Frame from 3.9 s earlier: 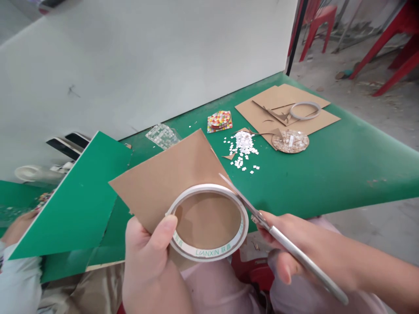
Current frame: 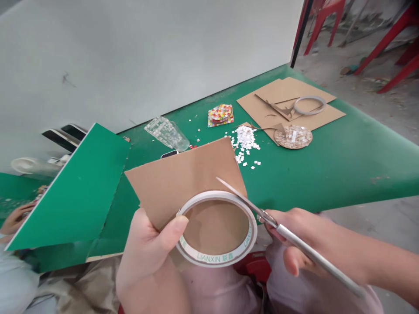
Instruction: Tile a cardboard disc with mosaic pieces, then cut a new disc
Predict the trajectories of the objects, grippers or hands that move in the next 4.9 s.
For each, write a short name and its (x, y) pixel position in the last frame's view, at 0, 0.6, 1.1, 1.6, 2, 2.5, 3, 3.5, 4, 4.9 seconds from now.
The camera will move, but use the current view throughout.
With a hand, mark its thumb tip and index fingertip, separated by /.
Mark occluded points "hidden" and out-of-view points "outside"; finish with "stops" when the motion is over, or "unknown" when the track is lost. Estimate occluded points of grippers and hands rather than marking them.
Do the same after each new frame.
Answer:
brown cardboard piece with a rounded edge: (195, 195) (196, 196) (200, 199) (202, 201) (203, 203) (203, 204) (206, 205) (208, 208) (209, 210) (217, 213)
white tape roll with green lettering: (216, 229) (215, 230) (220, 231) (221, 233) (219, 235) (219, 235) (222, 236) (221, 240) (219, 240) (225, 244)
large silver scissors: (278, 227) (282, 226) (284, 232) (285, 230) (287, 229) (287, 229) (284, 232) (288, 231) (290, 231) (288, 235)
right hand: (268, 262)/(279, 259) (275, 263)/(285, 263) (284, 273)/(281, 261) (276, 272)/(280, 261) (278, 266)/(280, 263) (284, 269)/(287, 270) (276, 273)/(273, 261) (278, 269)/(276, 264) (278, 265)/(285, 266) (285, 276)/(286, 264)

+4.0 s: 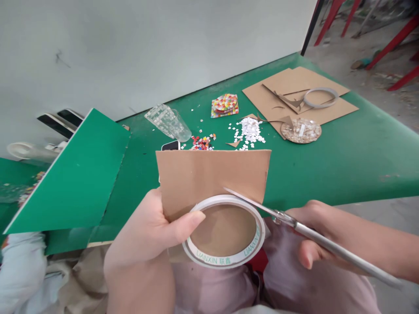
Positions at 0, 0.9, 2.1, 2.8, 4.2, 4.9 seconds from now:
brown cardboard piece with a rounded edge: (214, 201) (223, 204) (241, 159) (242, 135) (186, 161) (250, 126)
white tape roll with green lettering: (224, 231) (230, 235) (187, 194) (218, 194) (200, 207) (220, 194)
large silver scissors: (297, 225) (294, 228) (295, 197) (282, 189) hidden (320, 113)
left hand: (205, 210)/(213, 191) (214, 212)/(224, 188) (169, 178)/(169, 172) (223, 188)/(228, 176) (177, 183)/(186, 173) (209, 188)/(209, 187)
right hand: (284, 258)/(289, 259) (291, 269)/(289, 257) (290, 199)/(297, 219) (280, 193)/(271, 218) unknown

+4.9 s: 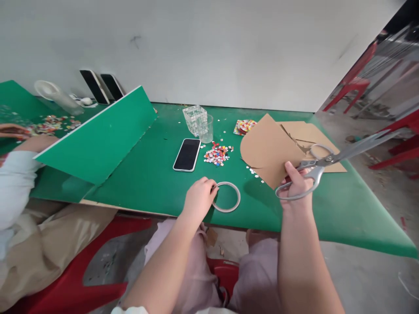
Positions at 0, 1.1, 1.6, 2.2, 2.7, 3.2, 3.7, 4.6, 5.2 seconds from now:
brown cardboard piece with a rounded edge: (272, 152) (241, 170) (242, 171) (241, 173) (239, 176) (239, 177) (240, 177) (254, 175) (250, 175)
white tape roll with green lettering: (226, 197) (229, 165) (231, 167) (233, 170) (230, 173) (230, 173) (231, 174) (243, 173) (238, 175)
large silver scissors: (325, 162) (281, 165) (281, 165) (281, 165) (278, 165) (278, 165) (279, 165) (294, 162) (290, 161)
left hand: (218, 188)/(217, 188) (216, 157)/(213, 158) (217, 155)/(214, 158) (214, 155)/(214, 148) (215, 161)/(220, 154) (217, 162)/(221, 155) (218, 163)/(220, 163) (229, 183)/(226, 164) (234, 190)/(221, 162)
right hand: (287, 162)/(296, 170) (256, 171)/(256, 168) (257, 171)/(258, 166) (258, 171)/(257, 168) (256, 173)/(257, 168) (256, 173)/(257, 168) (256, 174)/(258, 168) (271, 170)/(268, 169) (268, 171)/(265, 170)

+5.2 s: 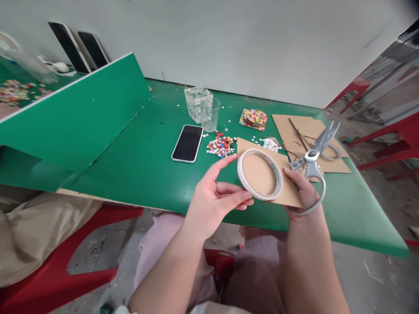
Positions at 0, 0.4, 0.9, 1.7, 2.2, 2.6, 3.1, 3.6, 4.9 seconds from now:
brown cardboard piece with a rounded edge: (266, 173) (265, 173) (265, 175) (252, 178) (243, 170) (236, 159) (253, 173) (259, 175) (252, 171)
white tape roll with green lettering: (260, 174) (259, 174) (257, 176) (240, 179) (229, 172) (219, 167) (234, 189) (239, 193) (238, 194)
large silver scissors: (312, 160) (312, 159) (320, 160) (310, 158) (315, 164) (251, 250) (321, 227) (338, 243) (265, 256)
left hand: (255, 191)/(233, 156) (254, 193)/(229, 154) (254, 188)/(230, 157) (227, 165)/(228, 161) (216, 160)/(217, 159) (204, 157)/(206, 155) (212, 188)/(212, 176) (216, 193)/(221, 182) (215, 130)/(205, 172)
right hand: (283, 169)/(279, 168) (284, 169)/(277, 166) (286, 169)/(283, 165) (273, 171)/(272, 165) (295, 169)/(287, 173) (250, 291)/(245, 266) (259, 203)/(249, 209) (265, 206)/(265, 199) (259, 286)/(256, 264)

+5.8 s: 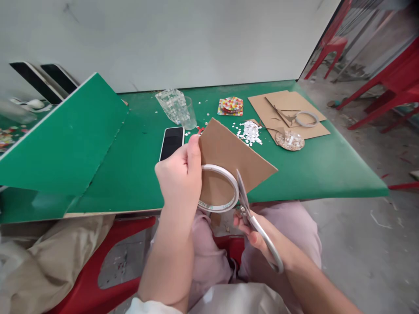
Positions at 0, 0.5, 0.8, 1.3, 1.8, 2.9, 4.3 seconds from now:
left hand: (194, 138)/(197, 169) (199, 138)/(200, 167) (200, 139)/(199, 167) (201, 140)/(206, 157) (200, 140)/(199, 169) (192, 140)/(197, 172) (189, 136)/(175, 174)
right hand: (248, 237)/(235, 226) (246, 226)/(250, 228) (248, 229)/(242, 226) (243, 224)/(251, 226) (257, 231)/(237, 225) (257, 237)/(243, 228) (270, 239)/(233, 221)

